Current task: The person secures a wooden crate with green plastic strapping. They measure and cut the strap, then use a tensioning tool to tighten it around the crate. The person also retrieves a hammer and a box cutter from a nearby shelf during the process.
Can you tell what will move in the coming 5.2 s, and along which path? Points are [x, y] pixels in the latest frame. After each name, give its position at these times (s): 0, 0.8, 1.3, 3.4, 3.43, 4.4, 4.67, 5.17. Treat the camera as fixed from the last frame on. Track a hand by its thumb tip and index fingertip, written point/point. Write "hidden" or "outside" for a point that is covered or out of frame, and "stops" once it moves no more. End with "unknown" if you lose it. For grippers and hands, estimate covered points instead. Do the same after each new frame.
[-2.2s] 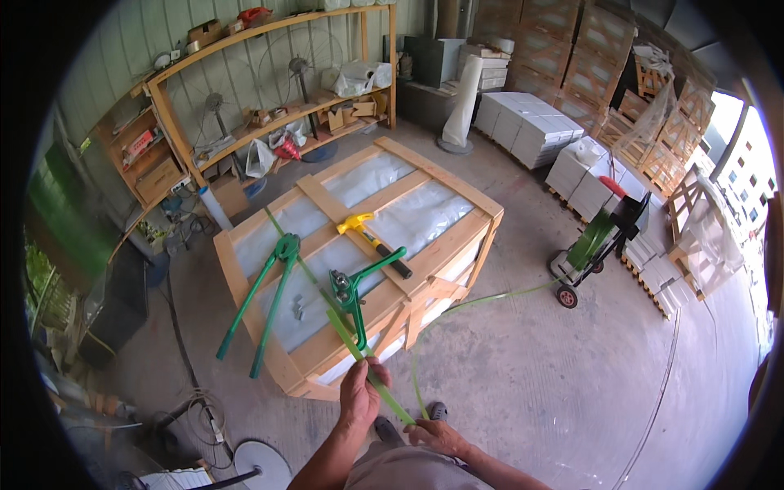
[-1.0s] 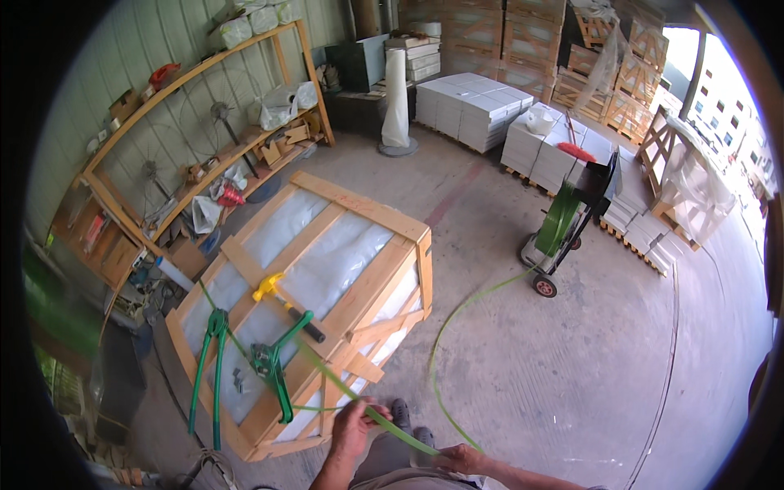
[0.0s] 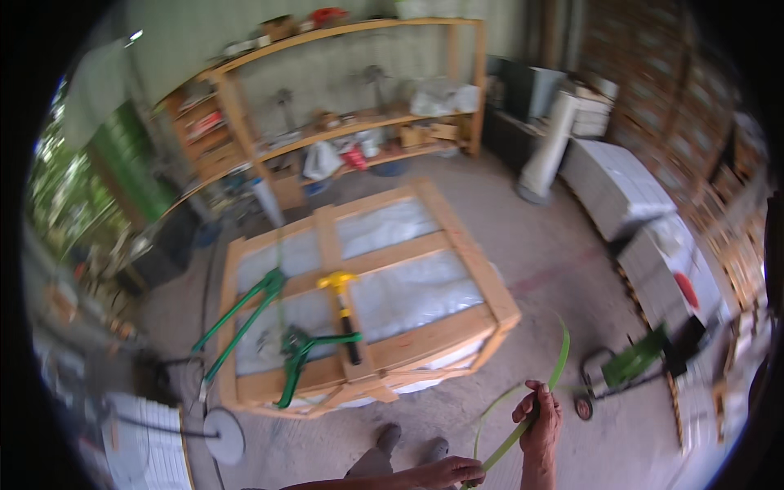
long green plastic strap: [511, 441] [365, 453] [182, 457] [117, 210] [119, 207] [189, 230] [205, 196] [229, 181]
left hand: [481, 471]/[477, 481] outside [192, 477]/[202, 489] [115, 230]/[117, 233] [119, 230]/[120, 232] [179, 224]/[175, 228] [199, 204]/[195, 208] [237, 134]/[232, 141]
right hand: [547, 386]/[531, 385] [396, 356]/[387, 344] [260, 437]/[259, 432] [258, 313]/[266, 326] [245, 301]/[253, 313] [154, 210]/[159, 210] [193, 203]/[194, 216] [267, 208]/[270, 211]

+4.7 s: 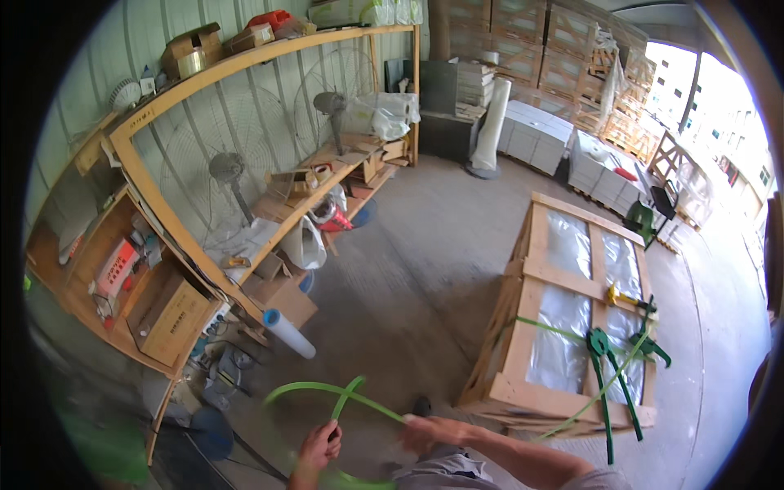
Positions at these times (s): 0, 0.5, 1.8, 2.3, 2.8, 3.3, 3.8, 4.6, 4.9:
long green plastic strap: [355, 396] [415, 327] [379, 204] [435, 185] [451, 185] [474, 165] [482, 197] [485, 214] [486, 220]
left hand: [333, 420]/[336, 434] [368, 225]/[370, 244] [369, 211]/[361, 218] [408, 190]/[403, 199] [411, 181]/[407, 191] [369, 185]/[359, 189] [355, 193]/[352, 196] [332, 210]/[330, 215] [330, 209]/[324, 212]
right hand: [406, 425]/[407, 440] [494, 310]/[495, 311] [478, 215]/[468, 215] [487, 218]/[481, 227] [483, 202]/[476, 208] [501, 149]/[498, 151] [503, 192]/[505, 196] [522, 187]/[524, 192] [522, 190]/[521, 195]

